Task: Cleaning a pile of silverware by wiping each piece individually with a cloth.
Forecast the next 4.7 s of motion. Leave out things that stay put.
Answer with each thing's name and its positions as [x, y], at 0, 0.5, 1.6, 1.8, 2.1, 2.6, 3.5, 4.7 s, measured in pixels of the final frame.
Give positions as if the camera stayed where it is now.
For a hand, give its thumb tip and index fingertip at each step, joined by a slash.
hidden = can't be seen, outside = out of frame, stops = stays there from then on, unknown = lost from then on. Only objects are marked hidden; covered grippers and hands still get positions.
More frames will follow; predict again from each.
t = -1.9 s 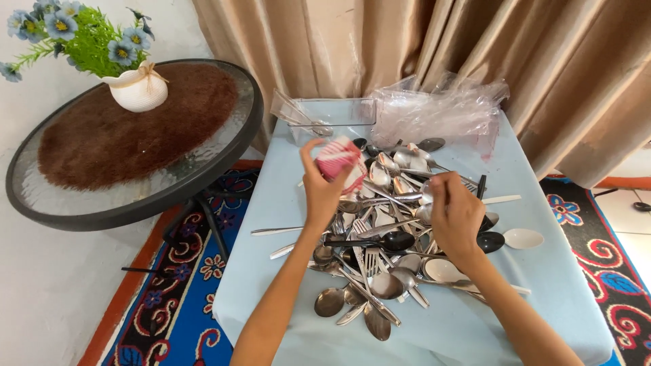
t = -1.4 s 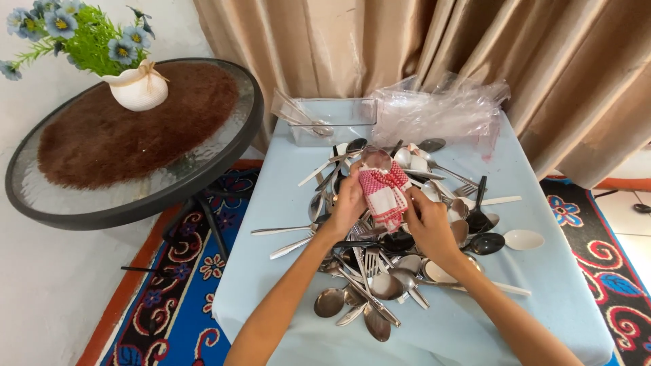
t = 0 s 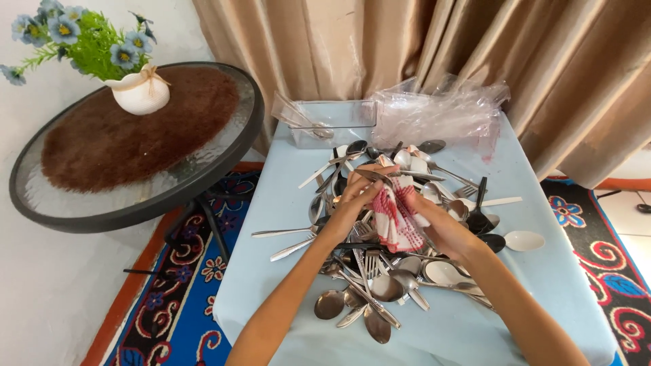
red and white checkered cloth: [397, 216] [390, 211] [408, 207] [413, 192] [427, 169] [446, 174] [462, 172] [459, 167]
metal spoon: [387, 186] [389, 185] [357, 171] [331, 162] [389, 184] [404, 198] [409, 197] [414, 193]
left hand: [383, 179]/[394, 173] [378, 183]/[387, 177] [367, 170]/[383, 167] [328, 158]/[346, 163] [387, 195]/[398, 210] [395, 201]/[391, 198] [394, 198]/[391, 206] [402, 208]/[398, 216]
right hand: [395, 182]/[396, 190] [409, 199]/[394, 177] [398, 207]/[403, 195] [416, 188]/[415, 188] [451, 168]/[432, 149] [419, 187]/[439, 172] [433, 180]/[444, 163] [429, 176]/[442, 166]

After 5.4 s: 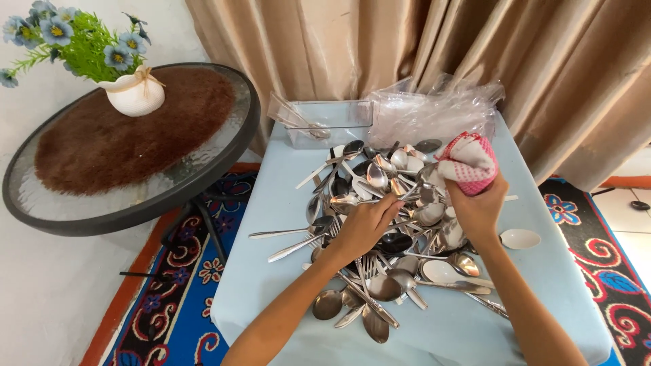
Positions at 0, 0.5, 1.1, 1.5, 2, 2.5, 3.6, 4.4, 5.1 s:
red and white checkered cloth: [467, 165] [450, 174] [415, 199] [463, 167] [460, 171] [451, 175] [402, 208] [402, 209] [398, 179]
metal spoon: [409, 192] [411, 195] [393, 203] [406, 189] [412, 192] [410, 195] [403, 188] [420, 179] [421, 181]
left hand: [399, 207]/[396, 212] [400, 208]/[397, 216] [383, 203]/[381, 207] [392, 202]/[388, 212] [398, 205]/[396, 209] [398, 206]/[394, 212] [396, 201]/[397, 189] [397, 203]/[395, 195] [385, 196]/[394, 182]
right hand: [441, 172]/[459, 159] [428, 183]/[444, 174] [425, 205]/[414, 186] [433, 172]/[452, 157] [427, 178]/[448, 163] [426, 176]/[434, 173] [421, 188]/[407, 164] [420, 171]/[402, 181] [412, 200]/[406, 183]

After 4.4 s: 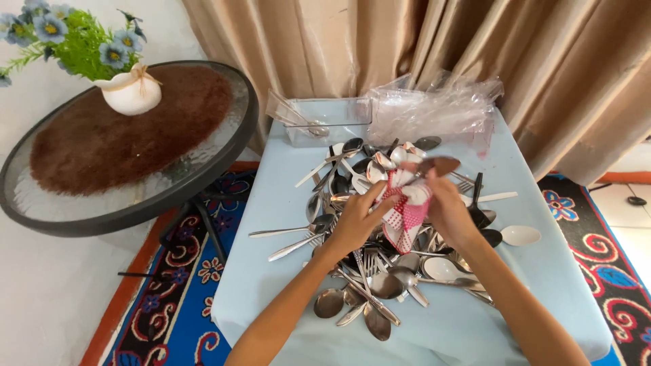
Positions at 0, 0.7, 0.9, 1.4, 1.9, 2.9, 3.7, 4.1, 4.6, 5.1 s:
red and white checkered cloth: [404, 208] [399, 178] [393, 181] [351, 165] [393, 192] [351, 227] stops
metal spoon: [420, 177] [421, 179] [410, 188] [411, 179] [411, 201] [473, 150] [409, 143] [412, 143] [417, 144] [391, 214]
clear plastic sleeve: hidden hidden hidden hidden hidden hidden [416, 113] [415, 122] [402, 131] [356, 127]
left hand: [398, 202]/[395, 193] [385, 195]/[394, 180] [385, 193]/[400, 182] [343, 168]/[346, 151] [378, 195]/[388, 180] [347, 182]/[353, 182] [373, 196]/[372, 197] [371, 196]/[370, 196] [338, 152]/[357, 161] [363, 99]/[381, 94]
right hand: [420, 169]/[402, 179] [411, 198]/[406, 181] [405, 214]/[399, 180] [416, 187]/[402, 175] [408, 206]/[412, 192] [476, 148]/[469, 159] [406, 141]/[408, 125] [398, 148]/[404, 142] [412, 156]/[382, 137] [386, 211]/[365, 202]

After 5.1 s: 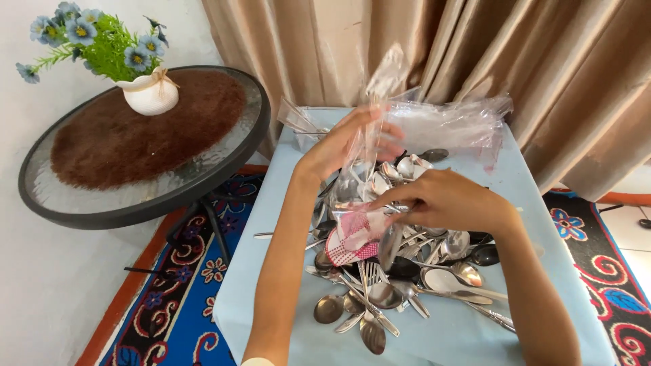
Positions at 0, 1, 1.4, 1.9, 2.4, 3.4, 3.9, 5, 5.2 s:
metal spoon: [399, 224] [462, 127] [539, 110] [544, 118] [534, 121] [451, 179] [463, 181] [481, 158] [485, 165]
clear plastic sleeve: [368, 137] [415, 144] [451, 126] [455, 124] [441, 129] [407, 166] [409, 175] [362, 171] [364, 172]
left hand: [376, 111]/[393, 107] [393, 196]/[391, 139] [371, 196]/[382, 174] [367, 181]/[368, 165] [378, 174]/[379, 148] [414, 157]/[393, 175] [406, 163]/[437, 157] [412, 193]/[410, 145] [414, 194]/[417, 146]
right hand: [393, 221]/[373, 211] [443, 131]/[440, 130] [515, 118]/[517, 101] [528, 119]/[530, 102] [533, 105]/[555, 89] [438, 175]/[430, 170] [448, 179]/[430, 184] [486, 167]/[483, 157] [484, 170]/[490, 172]

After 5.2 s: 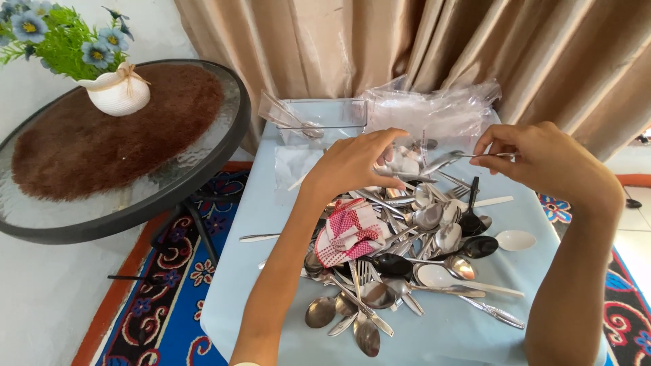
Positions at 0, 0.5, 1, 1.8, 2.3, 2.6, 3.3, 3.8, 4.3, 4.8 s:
metal spoon: [476, 156] [470, 153] [486, 136] [468, 158] [458, 158] [455, 160] [462, 147] [463, 152] [445, 149] [406, 181]
clear plastic sleeve: [351, 168] [361, 167] [358, 169] [403, 173] [411, 175] [411, 180] [418, 182] [410, 190] [412, 204] [405, 184]
left hand: [404, 189]/[405, 138] [416, 198]/[415, 148] [411, 188]/[413, 149] [422, 199]/[427, 152] [426, 201]/[430, 150] [417, 185]/[426, 162] [407, 174]/[399, 156] [416, 188]/[409, 162] [431, 164]/[439, 142] [409, 126]/[402, 118]
right hand: [476, 161]/[482, 163] [469, 157]/[466, 157] [473, 145]/[477, 135] [468, 163]/[472, 154] [450, 170]/[458, 158] [448, 173]/[469, 146] [472, 150]/[481, 144] [476, 146]/[480, 120] [454, 123]/[469, 82] [435, 133]/[422, 114]

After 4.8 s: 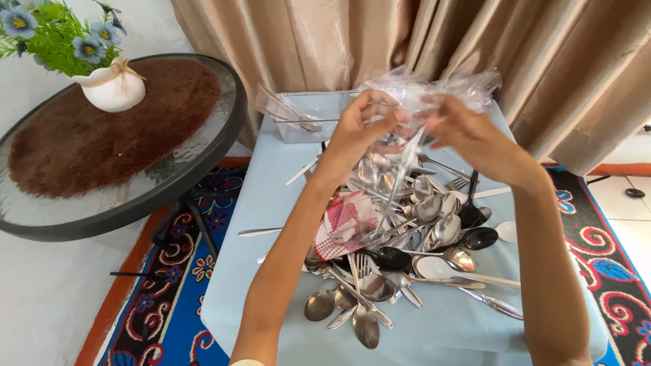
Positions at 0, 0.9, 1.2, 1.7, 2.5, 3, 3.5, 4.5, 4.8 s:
red and white checkered cloth: [348, 225] [348, 225] [348, 225] [348, 225] [348, 225] [348, 225] [353, 221] [397, 183] [406, 181]
metal spoon: [401, 173] [389, 165] [313, 166] [305, 214] [298, 202] stops
clear plastic sleeve: [387, 173] [418, 132] [303, 154] [326, 193] [325, 177] stops
metal spoon: hidden hidden hidden hidden hidden [345, 140] [350, 136] [414, 212] [423, 209]
left hand: [403, 117]/[397, 109] [394, 152]/[405, 147] [323, 144]/[323, 138] [319, 176]/[312, 165] [368, 200]/[360, 191] [329, 156]/[333, 157] [352, 159]/[356, 157] [395, 228]/[395, 234] [373, 196]/[376, 201]
right hand: [430, 124]/[418, 105] [420, 130]/[421, 106] [421, 164]/[422, 156] [422, 184]/[421, 179] [421, 185]/[423, 184] [413, 185]/[417, 183] [376, 229]/[370, 215] [395, 202]/[408, 172] [414, 182]/[414, 171]

